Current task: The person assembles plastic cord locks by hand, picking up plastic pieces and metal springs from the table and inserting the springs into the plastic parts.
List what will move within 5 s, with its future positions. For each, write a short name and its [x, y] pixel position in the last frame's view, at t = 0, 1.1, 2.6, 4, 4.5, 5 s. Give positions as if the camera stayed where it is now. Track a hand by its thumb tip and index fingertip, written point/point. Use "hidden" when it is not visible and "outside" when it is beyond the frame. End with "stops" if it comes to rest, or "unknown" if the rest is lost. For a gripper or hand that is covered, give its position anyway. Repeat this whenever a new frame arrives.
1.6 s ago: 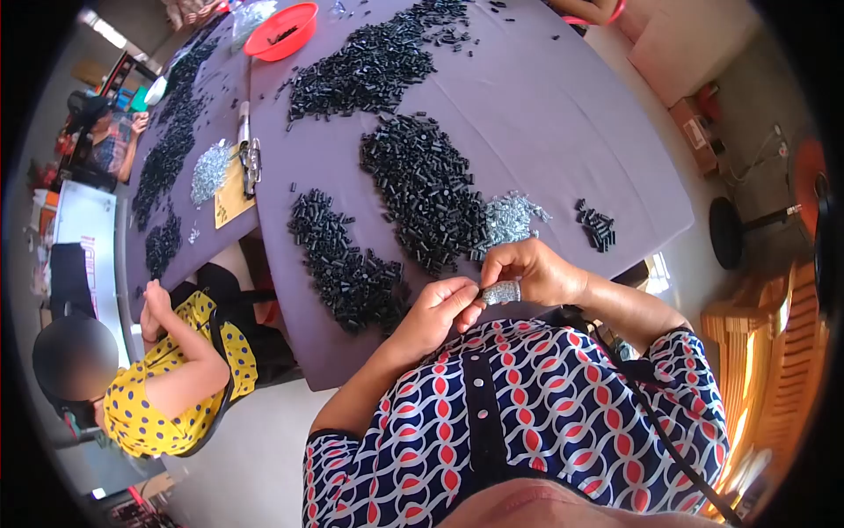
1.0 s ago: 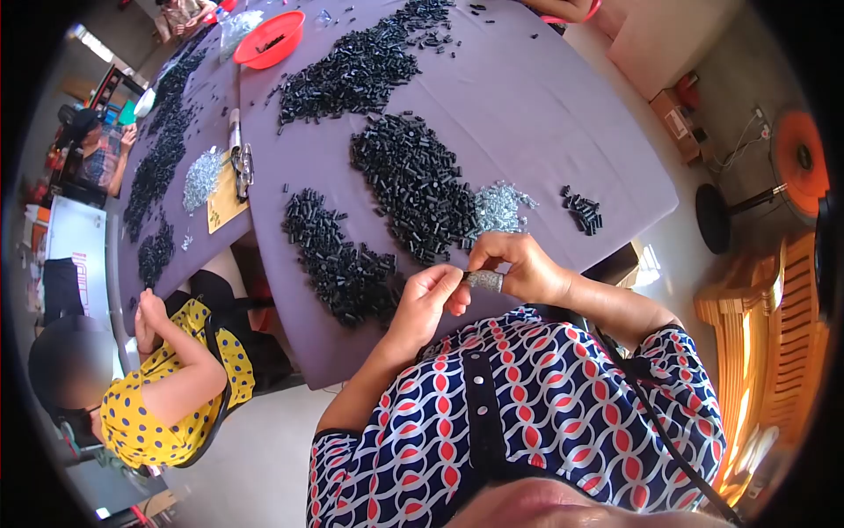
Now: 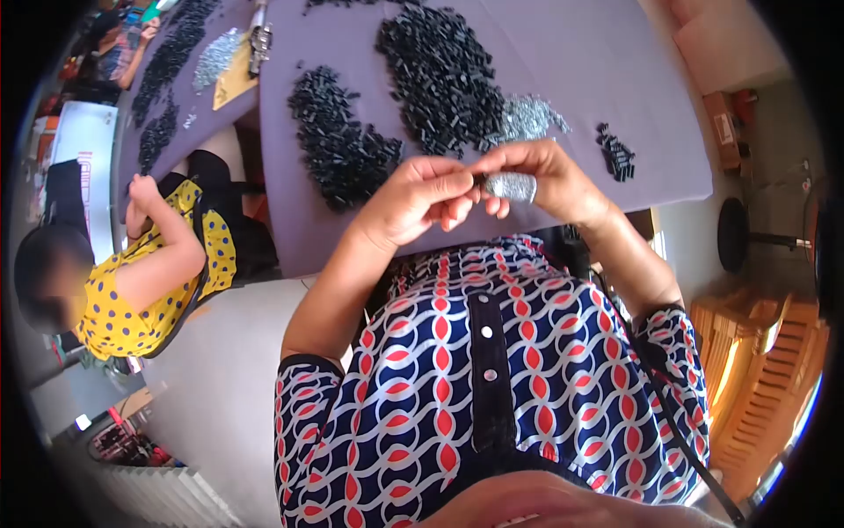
black plastic cord lock body: [477, 180] [510, 144] hidden hidden hidden hidden
left hand: [464, 173]/[475, 192] [500, 127]/[505, 142] [495, 173]/[499, 181] [435, 179]/[435, 165] [440, 178]/[442, 169] [460, 178]/[456, 166]
right hand: [490, 183]/[468, 174] [500, 163]/[492, 123] [488, 199]/[490, 179] [614, 157]/[608, 131] [485, 183]/[482, 169] [489, 170]/[486, 154]

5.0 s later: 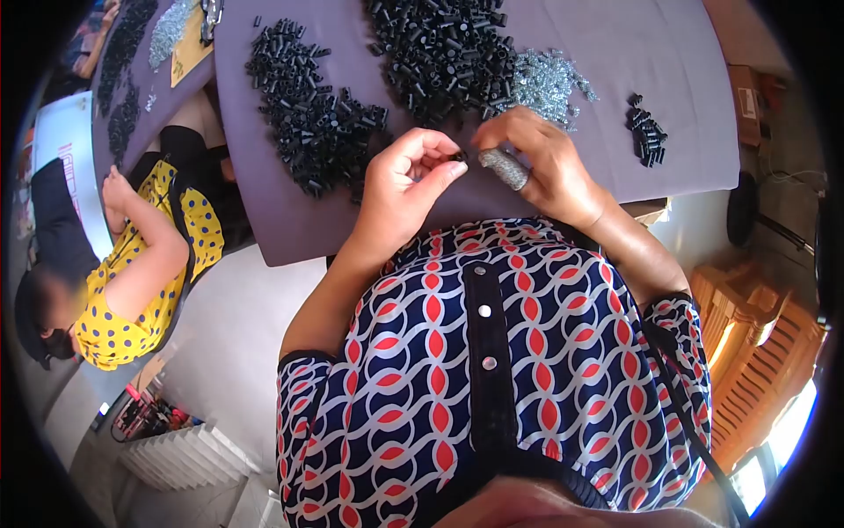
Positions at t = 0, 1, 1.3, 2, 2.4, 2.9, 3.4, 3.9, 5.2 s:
black plastic cord lock body: [459, 156] [435, 156] [441, 157] [477, 164] [475, 211] [433, 168] [453, 164] [466, 173] [432, 168]
left hand: [458, 165]/[453, 148] [431, 163]/[441, 150] [434, 164]/[443, 151] [471, 170]/[477, 159] [465, 216]/[475, 207] [426, 173]/[434, 166] [445, 170]/[453, 159] [462, 179]/[465, 170] [425, 173]/[433, 170]
right hand: [495, 158]/[493, 141] [504, 168]/[503, 163] [505, 170]/[499, 160] [491, 176]/[489, 161] [483, 216]/[481, 195] [479, 132]/[461, 121] [477, 173]/[464, 157] [495, 174]/[480, 165] [513, 145]/[494, 128]

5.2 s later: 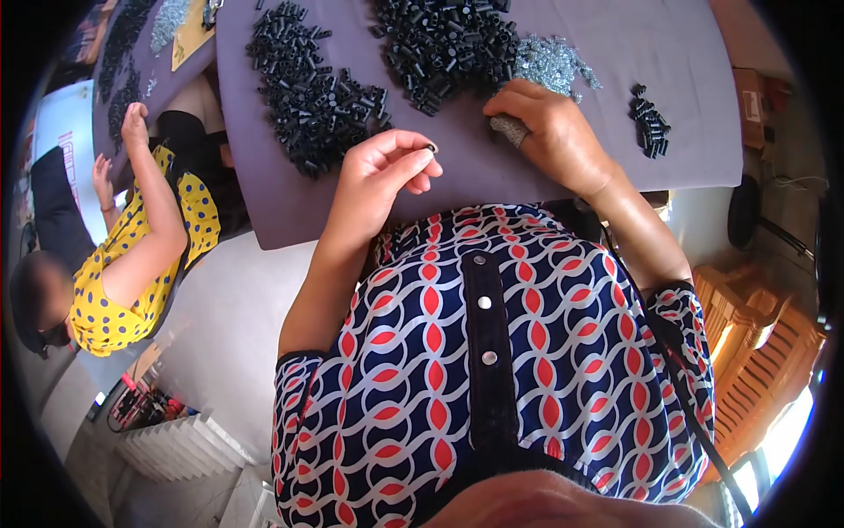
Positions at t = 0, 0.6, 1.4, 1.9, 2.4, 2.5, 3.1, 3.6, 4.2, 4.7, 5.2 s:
black plastic cord lock body: [431, 148] [441, 150] [467, 147] [469, 167] [471, 142] [474, 144] [470, 145] [469, 153] [474, 146] [472, 144] [469, 142]
left hand: [423, 153]/[432, 150] [435, 153]/[442, 150] [466, 154]/[469, 148] [456, 157]/[470, 160] [458, 147]/[467, 147] [463, 150]/[470, 149] [463, 153]/[468, 140] [469, 158]/[474, 149] [470, 152]/[474, 145] [471, 161]/[487, 165] [467, 149]/[470, 140]
right hand: [514, 127]/[495, 109] [500, 143]/[492, 130] [490, 160]/[481, 147] [507, 176]/[477, 155] [503, 151]/[477, 118] [503, 139]/[482, 109] [477, 143]/[486, 170] [480, 153]/[480, 153] [487, 151]/[489, 144] [512, 173]/[494, 154] [503, 147]/[497, 132]

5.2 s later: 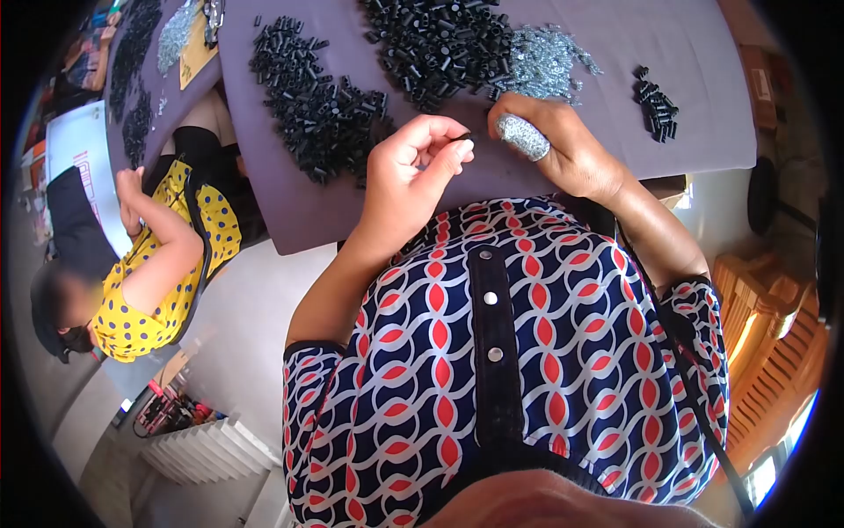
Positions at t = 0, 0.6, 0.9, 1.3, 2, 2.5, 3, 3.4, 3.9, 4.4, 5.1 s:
black plastic cord lock body: [466, 137] [477, 143] [482, 140] [488, 137] hidden hidden hidden hidden hidden hidden hidden
black plastic cord lock body: hidden hidden hidden hidden hidden [490, 112] [490, 112] [490, 112] [492, 123] [495, 135] [481, 142]
small metal spring: hidden hidden hidden hidden hidden hidden hidden [547, 109] [554, 127] [506, 134] [493, 141]
left hand: [464, 145]/[467, 136] [466, 144]/[471, 136] [467, 131]/[476, 124] [468, 133]/[495, 134] [472, 140]/[478, 141] [395, 125]/[386, 106] [381, 133]/[372, 117] [382, 120]/[381, 108] [492, 123]/[499, 110] [491, 142]/[489, 130] [481, 156]/[482, 136]
right hand: [498, 140]/[493, 125] [487, 155]/[487, 135] [468, 153]/[466, 99] [474, 164]/[467, 115] [498, 154]/[481, 106] [583, 119]/[571, 93] [521, 123]/[514, 113] [556, 125]/[551, 104] [561, 139]/[562, 126] [518, 143]/[517, 130] [505, 151]/[499, 138]

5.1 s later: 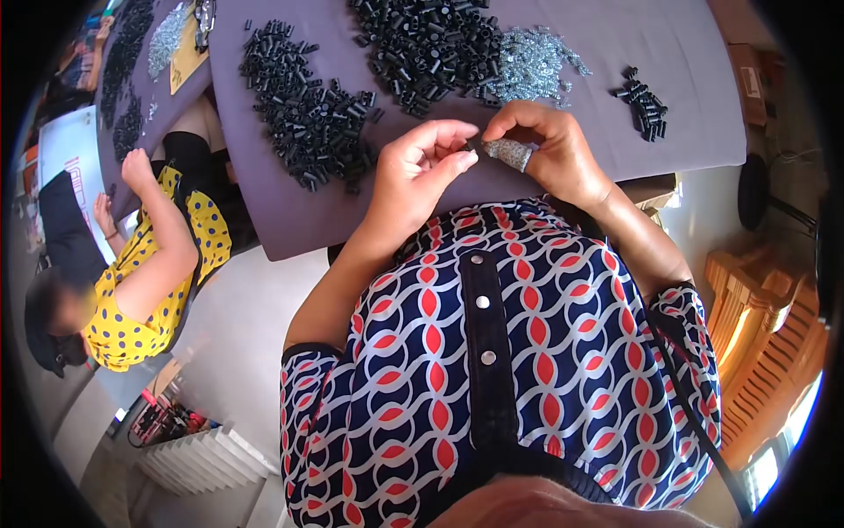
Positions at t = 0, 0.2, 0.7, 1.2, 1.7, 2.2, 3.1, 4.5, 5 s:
black plastic cord lock body: [471, 144] [462, 141] [480, 149] [476, 169] [465, 171] [450, 147] [452, 143] hidden [463, 138]
small metal spring: [483, 143] [490, 141] [485, 148] [482, 168] [469, 171] hidden hidden hidden hidden
left hand: [471, 158]/[471, 138] [467, 150]/[472, 134] [464, 136]/[468, 133] [471, 173]/[476, 160] [462, 175]/[467, 168] [444, 153]/[450, 142] [447, 149]/[452, 139] [450, 166]/[463, 172] [455, 142]/[460, 133]
right hand: [495, 153]/[488, 140] [500, 151]/[496, 137] [499, 158]/[494, 143] [495, 172]/[490, 158] [485, 179]/[476, 164] [496, 116]/[468, 92] [486, 149]/[463, 133] [511, 171]/[469, 167] [487, 152]/[463, 103]

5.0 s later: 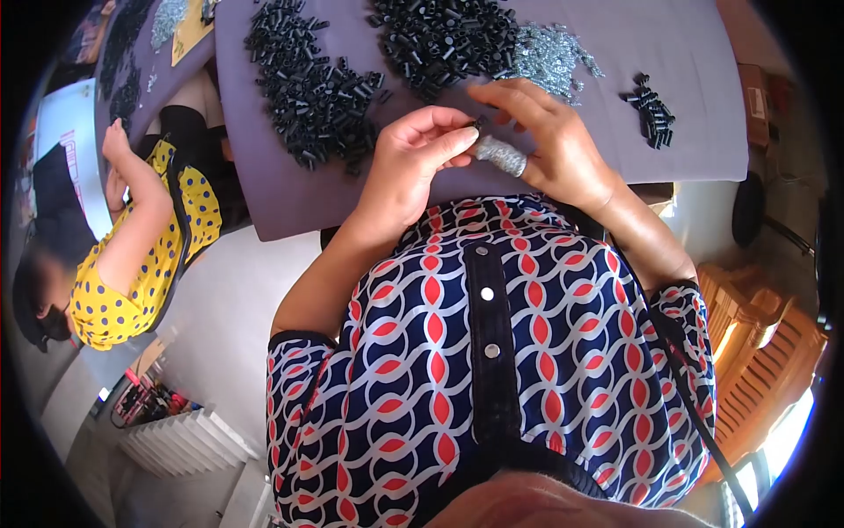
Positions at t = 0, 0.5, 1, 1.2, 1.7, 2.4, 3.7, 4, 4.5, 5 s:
black plastic cord lock body: [473, 127] [487, 135] [498, 149] [497, 136] hidden hidden hidden hidden hidden hidden
pile of metal springs: [547, 61] [547, 61] [547, 61] [547, 61] [547, 61] [539, 60] [534, 56] [534, 54] stops
left hand: [465, 130]/[471, 121] [476, 135]/[493, 135] [484, 136]/[508, 142] [477, 131]/[495, 143] [440, 139]/[442, 119] [444, 142]/[445, 124] unknown
right hand: [497, 143]/[479, 90] [484, 157]/[478, 113] [489, 161]/[489, 127] [500, 161]/[502, 120] [619, 107]/[629, 73] [552, 92]/[542, 49] [579, 79]/[571, 39] [583, 27]/outside [540, 107]/[532, 88] [542, 145]/[516, 119]

